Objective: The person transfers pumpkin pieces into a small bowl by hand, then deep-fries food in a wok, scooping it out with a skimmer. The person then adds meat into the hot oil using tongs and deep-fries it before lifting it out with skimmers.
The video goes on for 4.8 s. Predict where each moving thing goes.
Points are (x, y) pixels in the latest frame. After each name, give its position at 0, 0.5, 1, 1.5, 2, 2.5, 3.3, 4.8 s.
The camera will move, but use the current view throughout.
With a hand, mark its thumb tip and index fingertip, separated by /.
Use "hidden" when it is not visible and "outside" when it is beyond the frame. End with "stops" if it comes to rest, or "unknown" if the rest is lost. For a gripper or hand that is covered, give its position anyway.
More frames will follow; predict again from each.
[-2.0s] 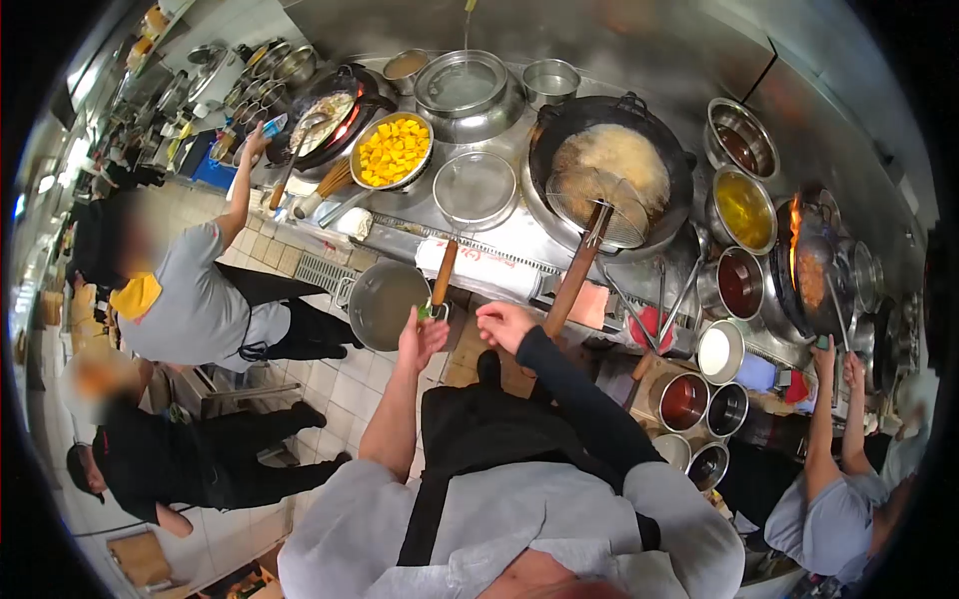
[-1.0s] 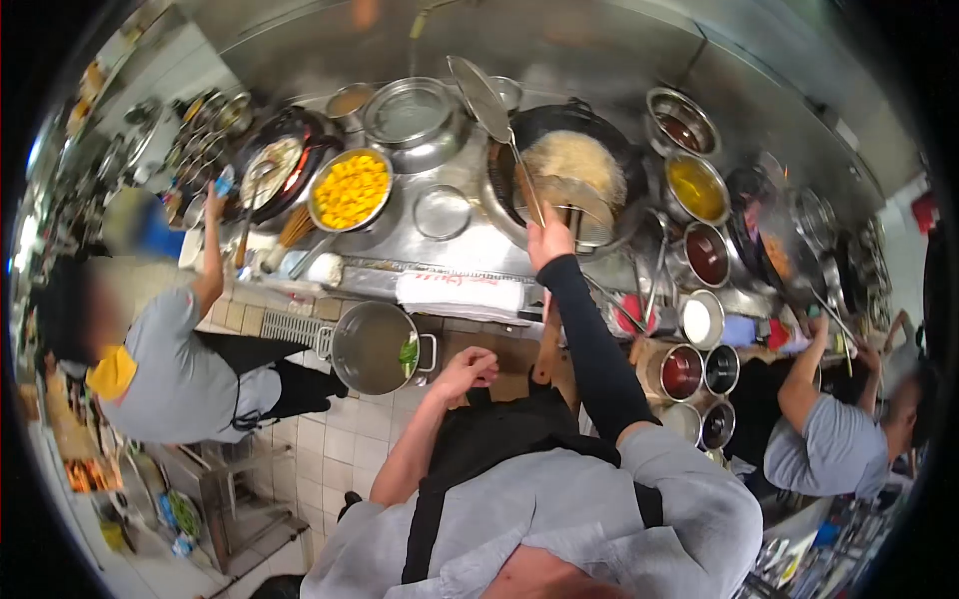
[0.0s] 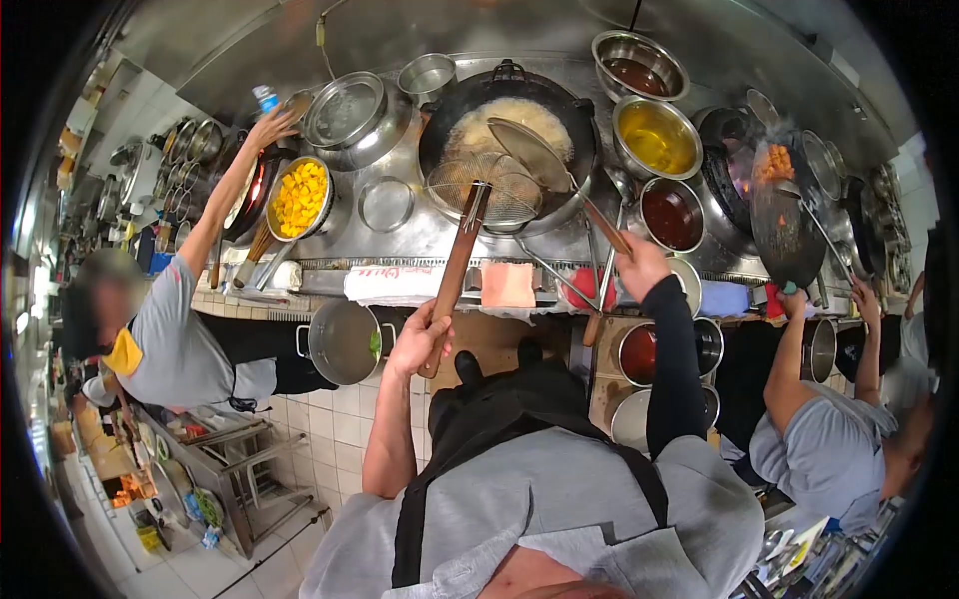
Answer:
fine mesh skimmer with light wooden handle: (530, 154) (535, 128) (526, 143) (479, 135) (522, 97) (504, 135) (525, 80) (346, 156)
large wire strainer with dark wooden handle: (484, 192) (483, 192) (480, 191) (478, 192) (451, 179) (434, 180) (468, 156) (324, 180)
batch of small brown meat slices: hidden hidden hidden hidden hidden hidden (518, 84) (310, 166)
left hand: (449, 320)/(451, 305) (446, 319)/(448, 303) (452, 319)/(454, 303) (441, 321)/(441, 302) (390, 300)/(388, 274) (352, 284)/(354, 255) (403, 284)/(391, 255) (302, 323)/(306, 323)
right hand: (620, 255)/(617, 236) (605, 256)/(611, 231) (588, 276)/(595, 250) (600, 197)/(591, 174) (595, 192)/(600, 174) (579, 210)/(577, 215) (597, 188)/(594, 191) (403, 297)/(410, 279)

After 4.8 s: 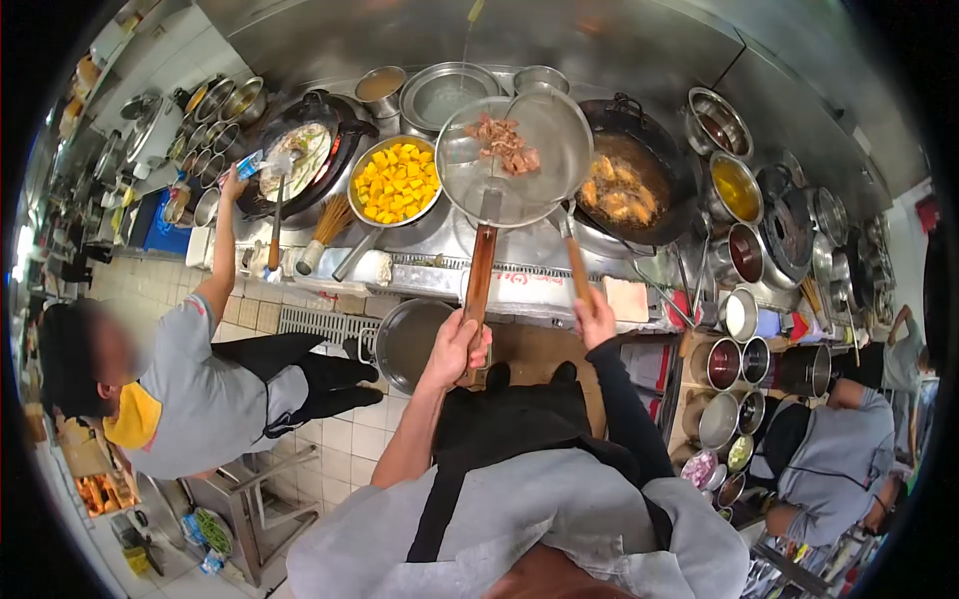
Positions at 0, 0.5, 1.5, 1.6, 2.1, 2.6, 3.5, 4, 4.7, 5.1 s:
fine mesh skimmer with light wooden handle: (527, 147) (595, 145) outside outside (713, 562) (725, 187) (703, 193) (754, 107) (494, 115) (492, 186)
large wire strainer with dark wooden handle: (499, 165) (508, 201) (501, 207) (501, 212) (503, 234) (548, 123) (629, 185) (617, 157) (491, 195) (487, 196)
batch of small brown meat slices: (505, 145) (612, 144) outside outside outside hidden hidden hidden hidden hidden
batch of golden fried chicken wings: (619, 190) (619, 190) (619, 190) (619, 190) (619, 190) (619, 190) (653, 203) (630, 160) (496, 194) (491, 203)
left hand: (475, 325)/(480, 324) (492, 318)/(497, 324) (501, 308)/(509, 308) (503, 305)/(512, 303) (490, 349)/(491, 356) (519, 272)/(515, 267) (599, 237)/(594, 238) (598, 299)/(606, 295) (456, 311)/(458, 311) (453, 311)/(456, 312)
right hand: (577, 304)/(580, 287) (596, 326)/(586, 314) outside outside (594, 586)/(605, 575) (712, 312)/(722, 301) (705, 306)/(706, 298) (757, 267)/(767, 247) (559, 258)/(565, 227) (576, 325)/(580, 293)

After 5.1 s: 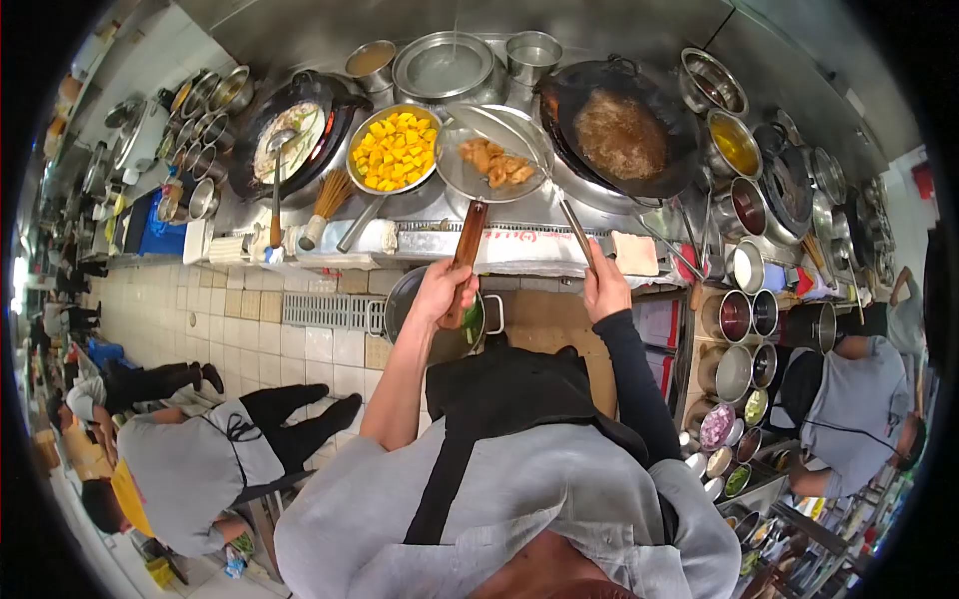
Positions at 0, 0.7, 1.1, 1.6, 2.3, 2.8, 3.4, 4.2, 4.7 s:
fine mesh skimmer with light wooden handle: (499, 139) (512, 164) (649, 166) (716, 518) (698, 589) (748, 337) (680, 123) (703, 4) (647, 38)
large wire strainer with dark wooden handle: (491, 154) (493, 173) (501, 153) (500, 157) (500, 157) (500, 157) (503, 157) (508, 110) (511, 150)
batch of golden fried chicken wings: (496, 162) (504, 158) (615, 144) (708, 482) (661, 581) (661, 581) hidden hidden hidden
left hand: (468, 267)/(471, 269) (465, 293)/(467, 294) (510, 264)/(519, 275) (558, 259)/(561, 269) (513, 346)/(506, 353) (478, 287)/(491, 302) (526, 277)/(528, 275) (594, 247)/(579, 235) (567, 273)/(564, 270)
right hand: (593, 273)/(596, 240) (547, 295)/(541, 280) (623, 351)/(621, 324) (596, 560)/(607, 549) (609, 575)/(624, 569) (666, 470)/(668, 452) (683, 214)/(684, 207) (740, 97)/(736, 78) (701, 6)/(698, 7)

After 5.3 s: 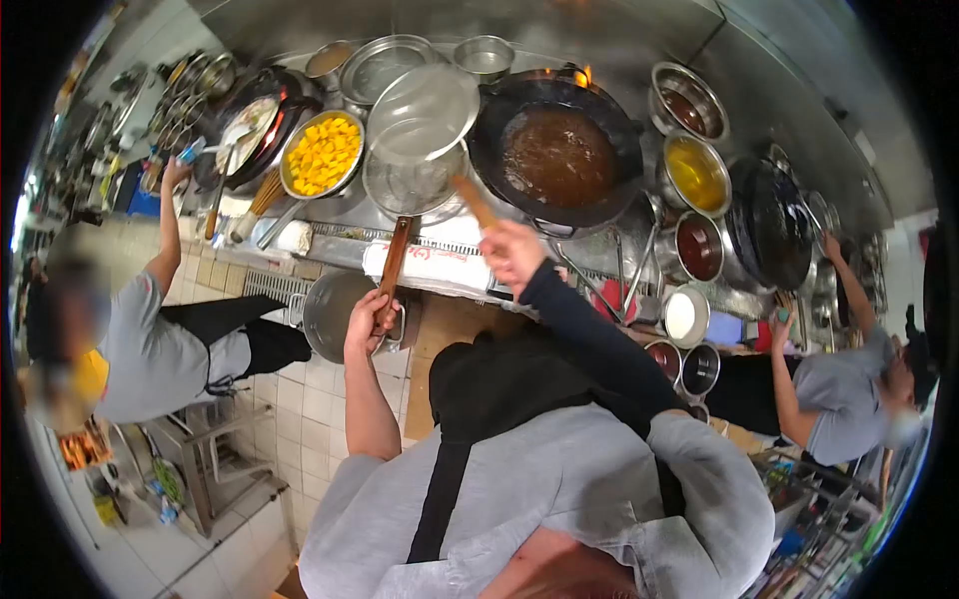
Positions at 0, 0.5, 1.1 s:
fine mesh skimmer with light wooden handle: (423, 115) (610, 109) (566, 184)
left hand: (385, 295)/(390, 295) (364, 314)/(373, 312) (364, 328)/(370, 322)
right hand: (490, 233)/(489, 236) (649, 236)/(659, 221) (594, 267)/(593, 271)

